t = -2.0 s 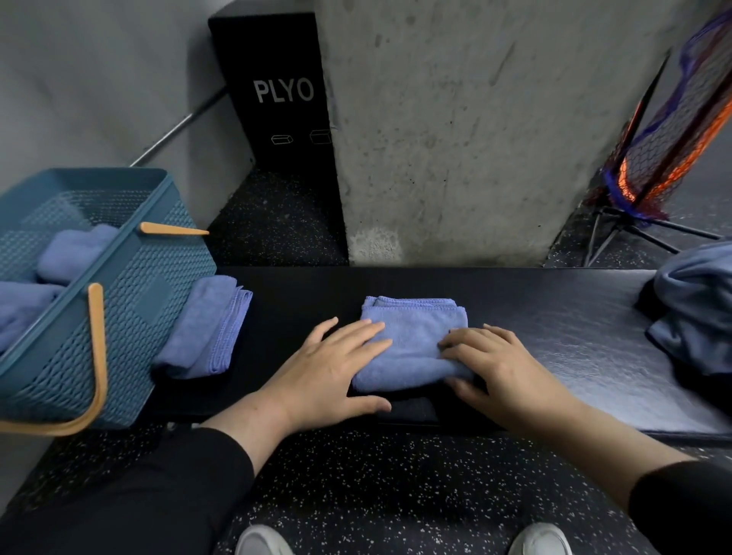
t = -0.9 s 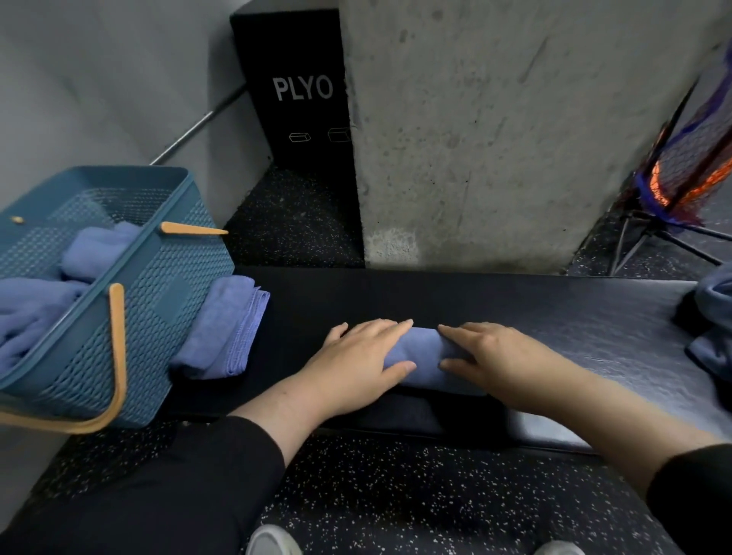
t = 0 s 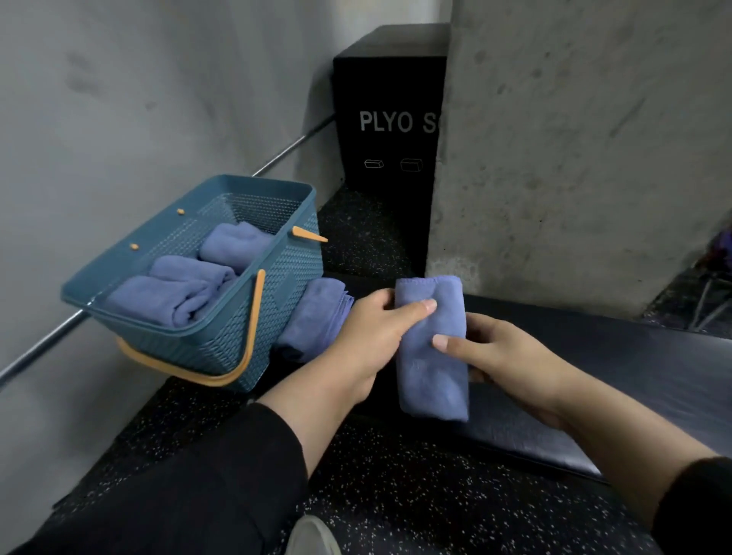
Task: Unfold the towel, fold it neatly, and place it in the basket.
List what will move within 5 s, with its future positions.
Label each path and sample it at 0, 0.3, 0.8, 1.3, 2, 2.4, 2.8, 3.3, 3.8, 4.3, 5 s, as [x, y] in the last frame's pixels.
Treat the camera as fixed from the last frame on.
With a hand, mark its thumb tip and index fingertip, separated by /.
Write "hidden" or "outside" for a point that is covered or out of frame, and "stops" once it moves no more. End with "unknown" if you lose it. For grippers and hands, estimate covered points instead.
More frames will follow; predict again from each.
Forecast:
blue towel: [432, 347] [415, 334] [328, 300] [327, 303] [315, 295] [309, 291] stops
blue towel: outside outside outside outside outside outside outside outside outside outside [556, 326]
left hand: [431, 299]/[427, 299] [353, 296]/[361, 275] [226, 260]/[251, 243] [231, 272]/[254, 251] [354, 263]/[368, 254] [593, 321]/[593, 305] [662, 367]/[657, 351] [648, 377]/[644, 362] [645, 374]/[642, 357] [689, 374]/[684, 327] [509, 258]/[505, 264]
right hand: [435, 339]/[429, 326] [405, 321]/[403, 324] [310, 288]/[322, 301] [292, 308]/[305, 278] [414, 290]/[413, 260] [670, 388]/[663, 362] outside outside outside outside [627, 234]/[634, 242]

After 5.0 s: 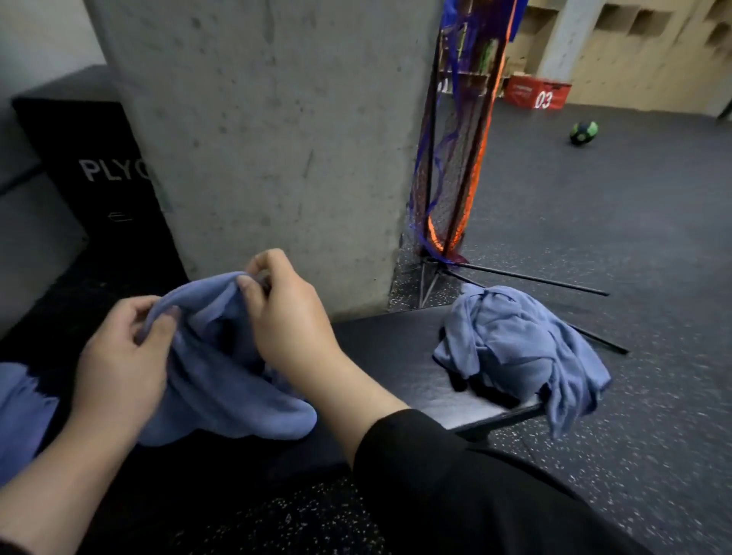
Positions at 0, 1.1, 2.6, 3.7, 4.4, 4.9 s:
blue towel: [217, 366] [159, 407] [122, 429] [202, 398] [251, 420] [262, 419]
left hand: [175, 312]/[175, 319] [130, 309]/[139, 336] [14, 256]/[57, 292] [22, 237]/[47, 262] [214, 425]/[215, 384] [220, 425]/[225, 382]
right hand: [241, 274]/[250, 278] [239, 334]/[255, 334] [279, 402]/[283, 393] [324, 201]/[315, 222] [280, 410]/[295, 363] [287, 360]/[293, 325]

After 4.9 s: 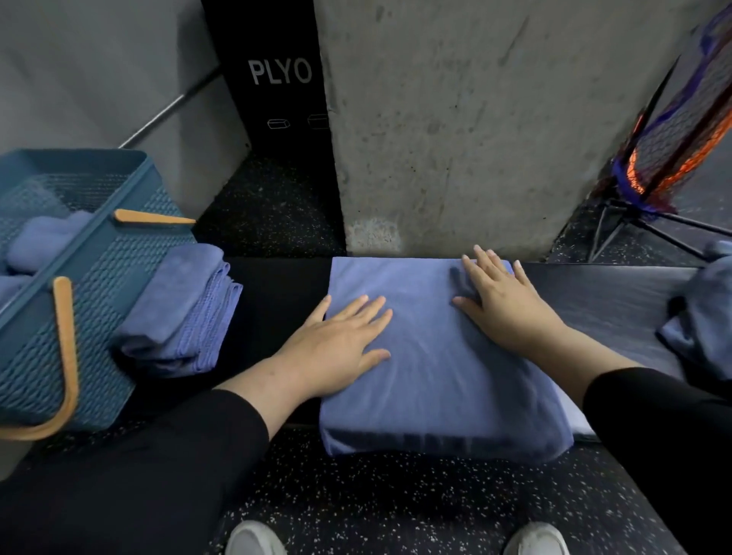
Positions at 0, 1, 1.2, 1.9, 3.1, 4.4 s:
blue towel: [429, 355] [428, 353] [421, 346] [425, 339] [427, 407] [417, 373]
left hand: [385, 349]/[389, 304] [384, 389]/[391, 339] [383, 362]/[385, 318] [363, 431]/[368, 363] [326, 407]/[340, 402] [332, 337]/[308, 357]
right hand: [456, 296]/[465, 256] [478, 417]/[466, 351] [466, 383]/[461, 338] [528, 396]/[520, 382] [545, 366]/[550, 374] [517, 345]/[519, 365]

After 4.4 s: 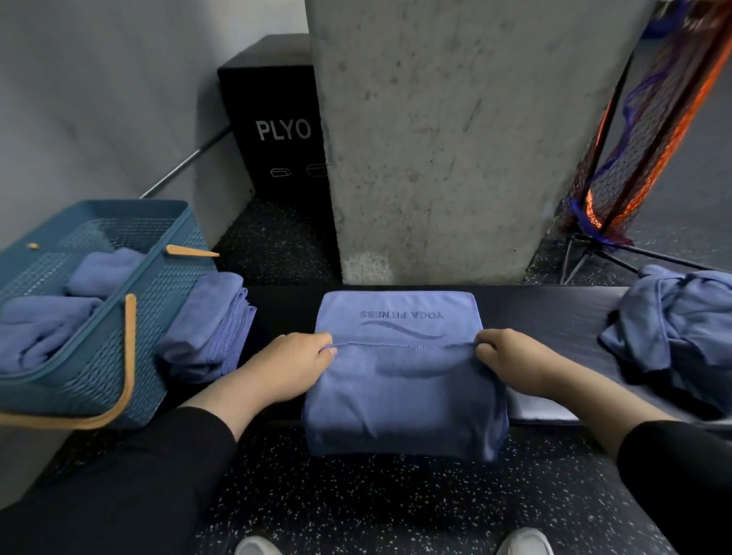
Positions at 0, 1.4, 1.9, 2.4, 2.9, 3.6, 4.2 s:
blue towel: [403, 372] [408, 368] [404, 358] [401, 322] [408, 328] [406, 330] [400, 355]
left hand: [334, 344]/[314, 361] [333, 302]/[331, 304] [321, 303]/[324, 304] [271, 252]/[277, 251] [258, 244]/[259, 257] [299, 211]/[309, 218] [362, 348]/[362, 317]
right hand: [482, 347]/[484, 363] [460, 299]/[462, 295] [474, 294]/[476, 292] [523, 234]/[538, 238] [545, 218]/[553, 230] [503, 200]/[499, 212] [428, 356]/[434, 322]

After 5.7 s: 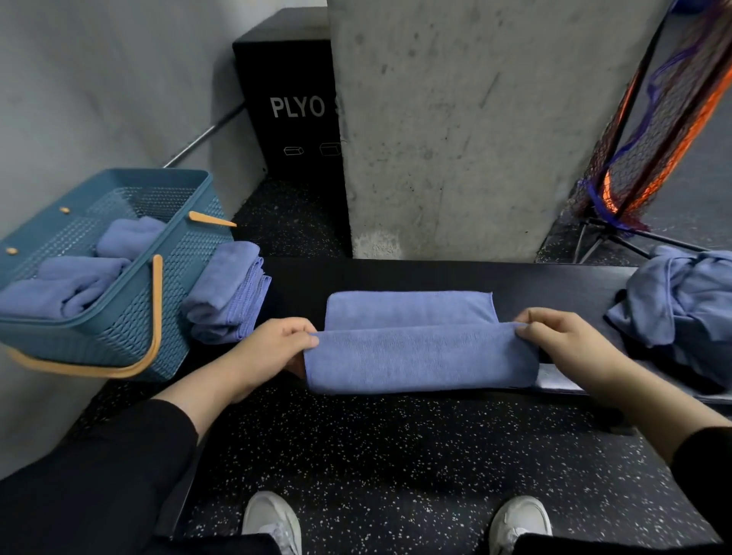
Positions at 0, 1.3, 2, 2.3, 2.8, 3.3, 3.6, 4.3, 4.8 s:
blue towel: [417, 343] [402, 318] [388, 315] [391, 316] [395, 313] [400, 323] [396, 322] [396, 327] [394, 318]
left hand: [320, 340]/[315, 353] [367, 324]/[366, 298] [337, 391]/[346, 344] [338, 372]/[351, 348] [356, 350]/[352, 352] [366, 290]/[360, 276] [394, 327]/[396, 298] [376, 379]/[373, 329] [370, 317]/[363, 317]
right hand: [514, 328]/[517, 345] [424, 330]/[422, 305] [435, 354]/[417, 345] [427, 399]/[411, 368] [433, 335]/[439, 347] [434, 297]/[444, 309] [410, 322]/[406, 302] [426, 370]/[422, 347] [421, 330]/[422, 307]

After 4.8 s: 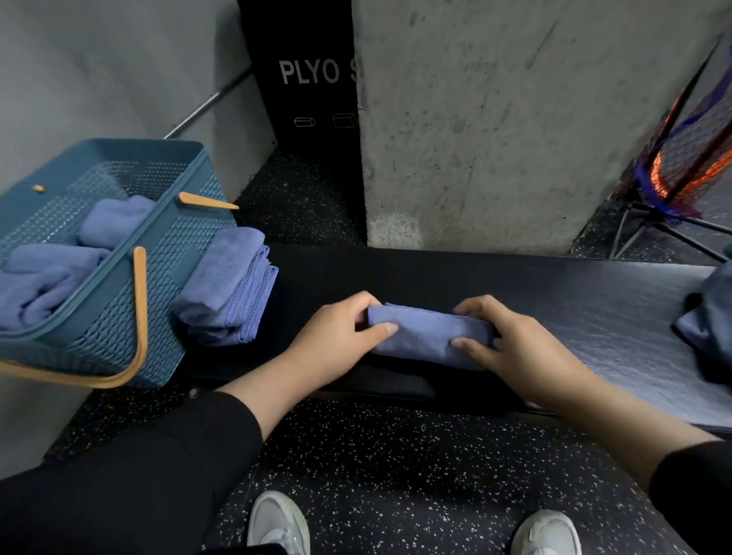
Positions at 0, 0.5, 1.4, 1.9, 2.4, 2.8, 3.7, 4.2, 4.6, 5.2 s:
blue towel: [429, 335] [421, 332] [379, 320] [304, 293] [283, 298] [283, 298] [289, 292] stops
left hand: [394, 324]/[384, 323] [400, 314]/[403, 290] [367, 265]/[353, 254] [289, 323]/[288, 319] [253, 337]/[264, 340] [232, 345]/[256, 357] [546, 287]/[536, 281] [573, 313]/[562, 303] [587, 315]/[581, 302] [667, 285]/[660, 231]
right hand: [455, 341]/[457, 314] [440, 331]/[444, 301] [368, 311]/[370, 312] [300, 288]/[301, 300] [270, 303]/[295, 313] [290, 297]/[299, 311] outside outside outside outside

